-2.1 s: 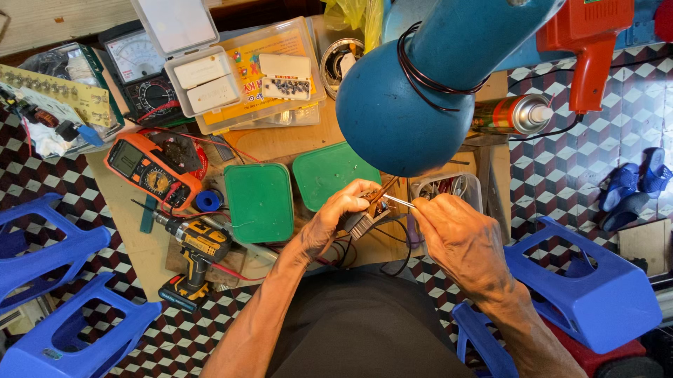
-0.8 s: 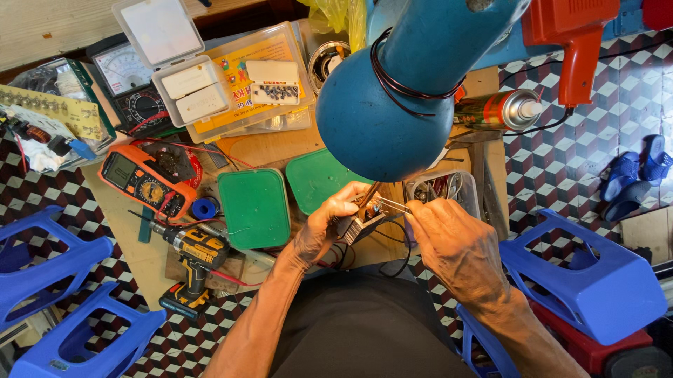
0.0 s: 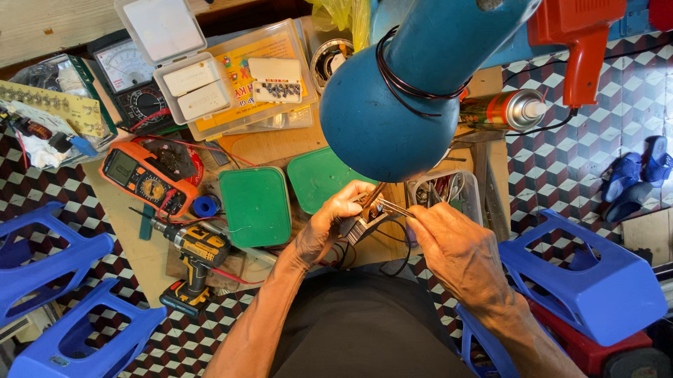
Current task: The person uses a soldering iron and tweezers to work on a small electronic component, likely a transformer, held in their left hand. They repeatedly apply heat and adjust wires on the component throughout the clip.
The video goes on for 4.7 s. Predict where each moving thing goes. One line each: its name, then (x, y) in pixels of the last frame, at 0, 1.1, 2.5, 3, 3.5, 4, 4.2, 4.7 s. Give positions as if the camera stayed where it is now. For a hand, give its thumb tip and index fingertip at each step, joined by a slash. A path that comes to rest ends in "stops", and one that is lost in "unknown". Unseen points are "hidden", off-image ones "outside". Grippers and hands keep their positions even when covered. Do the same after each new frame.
metal tweezers: (403, 211) (403, 209) (400, 208) (393, 202) (399, 200) (402, 202) (402, 205) (420, 209)
left hand: (355, 204)/(377, 194) (355, 205)/(378, 194) (348, 199)/(377, 194) (341, 200)/(370, 189) (350, 200)/(374, 191) (353, 204)/(375, 199) (355, 209)/(376, 201) (386, 234)/(387, 204)
right hand: (412, 228)/(410, 212) (413, 224)/(410, 214) (416, 223)/(411, 207) (418, 219)/(410, 200) (425, 215)/(412, 196) (439, 215)/(418, 198) (440, 219)/(418, 199) (436, 222)/(428, 199)

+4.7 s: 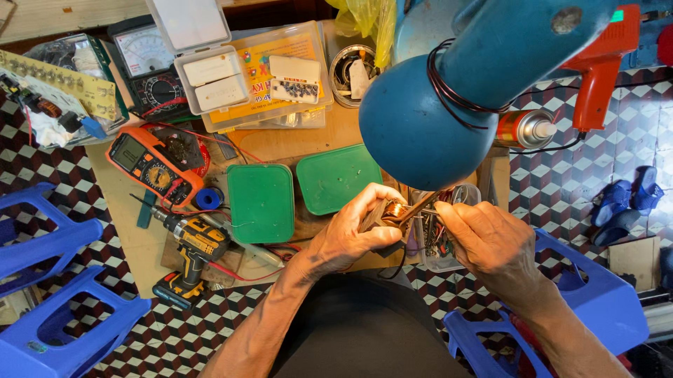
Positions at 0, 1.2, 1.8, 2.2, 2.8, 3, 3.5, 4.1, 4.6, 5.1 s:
metal tweezers: (431, 212) (419, 207) (444, 202) (443, 209) (422, 219) (422, 216) (419, 211) (416, 208) hidden hidden
left hand: (398, 235)/(399, 205) (394, 237)/(391, 202) (393, 238)/(387, 198) (398, 244)/(390, 193) (400, 243)/(392, 190) (399, 241)/(392, 190) (397, 242)/(395, 197) (394, 243)/(399, 205) (384, 233)/(393, 205) (376, 228)/(392, 200)
right hand: (445, 226)/(441, 204) (427, 215)/(430, 208) (431, 212)/(431, 199) (420, 217)/(418, 211) (412, 225)/(415, 207) (417, 221)/(419, 203) (415, 224)/(417, 203) (417, 219)/(417, 203) (415, 210)/(405, 214) (403, 205)/(395, 211)

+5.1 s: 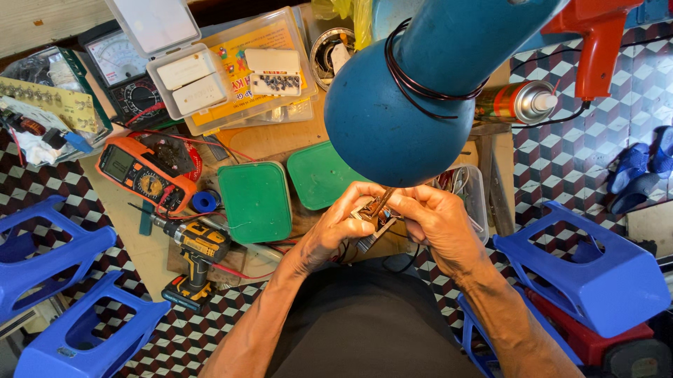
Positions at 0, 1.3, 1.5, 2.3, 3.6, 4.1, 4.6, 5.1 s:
soldering gun transformer with copper coil: (373, 220) (349, 205) (350, 204) (369, 195) (364, 192) (362, 193) (362, 194) (362, 199)
metal tweezers: hidden (389, 227) (383, 212) (393, 191) (388, 186) stops
left hand: (366, 225)/(384, 193) (332, 175)/(357, 180) (333, 175)/(354, 174) (362, 166)/(365, 172) (351, 164)/(361, 164) (352, 166)/(367, 153) (359, 167)/(363, 165) (357, 167)/(365, 172)
right hand: (396, 198)/(388, 204) (389, 226)/(379, 232) (391, 222)/(392, 209) (408, 206)/(412, 200) (398, 196)/(400, 194) (397, 194)/(401, 191) (415, 200)/(412, 196) (420, 204)/(408, 182)

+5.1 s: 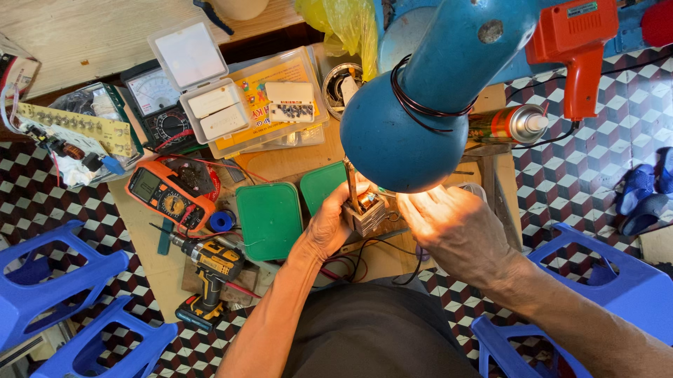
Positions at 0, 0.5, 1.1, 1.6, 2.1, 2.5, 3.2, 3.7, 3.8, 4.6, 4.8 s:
soldering gun transformer with copper coil: (366, 211) (367, 216) (367, 217) (367, 216) (368, 213) (365, 204) (331, 229) (371, 214) (384, 214) (404, 193) (405, 194)
metal tweezers: (389, 193) (393, 202) (395, 204) (398, 206) (440, 208) (432, 231) (344, 178) (338, 190) (338, 190) hidden hidden
left hand: (362, 181)/(369, 186) (362, 193)/(373, 195) (363, 195)/(373, 197) (367, 199)/(377, 199) (363, 189)/(378, 193) (348, 178)/(369, 178) (305, 214)/(331, 209) (341, 194)/(373, 189) (350, 189)/(384, 185) (380, 186)/(380, 178) (381, 187)/(383, 179)
right hand: (420, 214)/(408, 194) (426, 233)/(409, 197) (431, 229)/(413, 197) (433, 228)/(416, 200) (428, 218)/(435, 196) (418, 244)/(417, 241) (359, 186)/(351, 172) (372, 247)/(395, 197) (377, 243)/(403, 191) (411, 219)/(416, 167) (412, 218)/(415, 168)

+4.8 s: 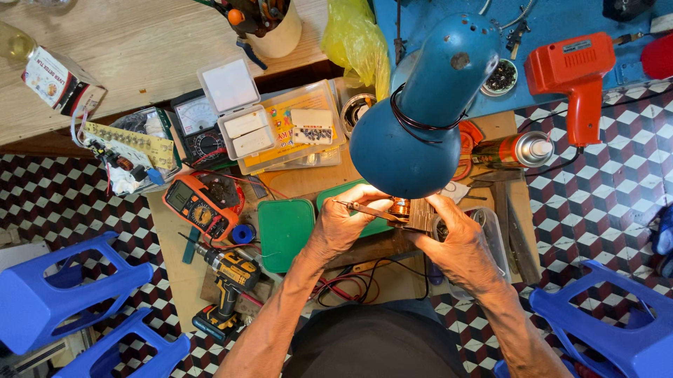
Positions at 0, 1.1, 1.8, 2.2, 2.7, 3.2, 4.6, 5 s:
soldering gun transformer with copper coil: (410, 213) (402, 218) (400, 218) (399, 219) (394, 222) (391, 224) (388, 229) (387, 229)
left hand: (388, 205)/(391, 198) (378, 202)/(380, 199) (376, 204)/(376, 199) (375, 205)/(376, 203) (366, 208)/(373, 208) (362, 212)/(369, 209) (364, 216)/(368, 213) (360, 219)/(365, 215)
right hand: (418, 236)/(420, 190) (404, 240)/(410, 190) (403, 241)/(407, 192) (406, 242)/(406, 193) (404, 246)/(400, 198) (398, 248)/(394, 203) (398, 253)/(396, 209) (398, 253)/(396, 209)

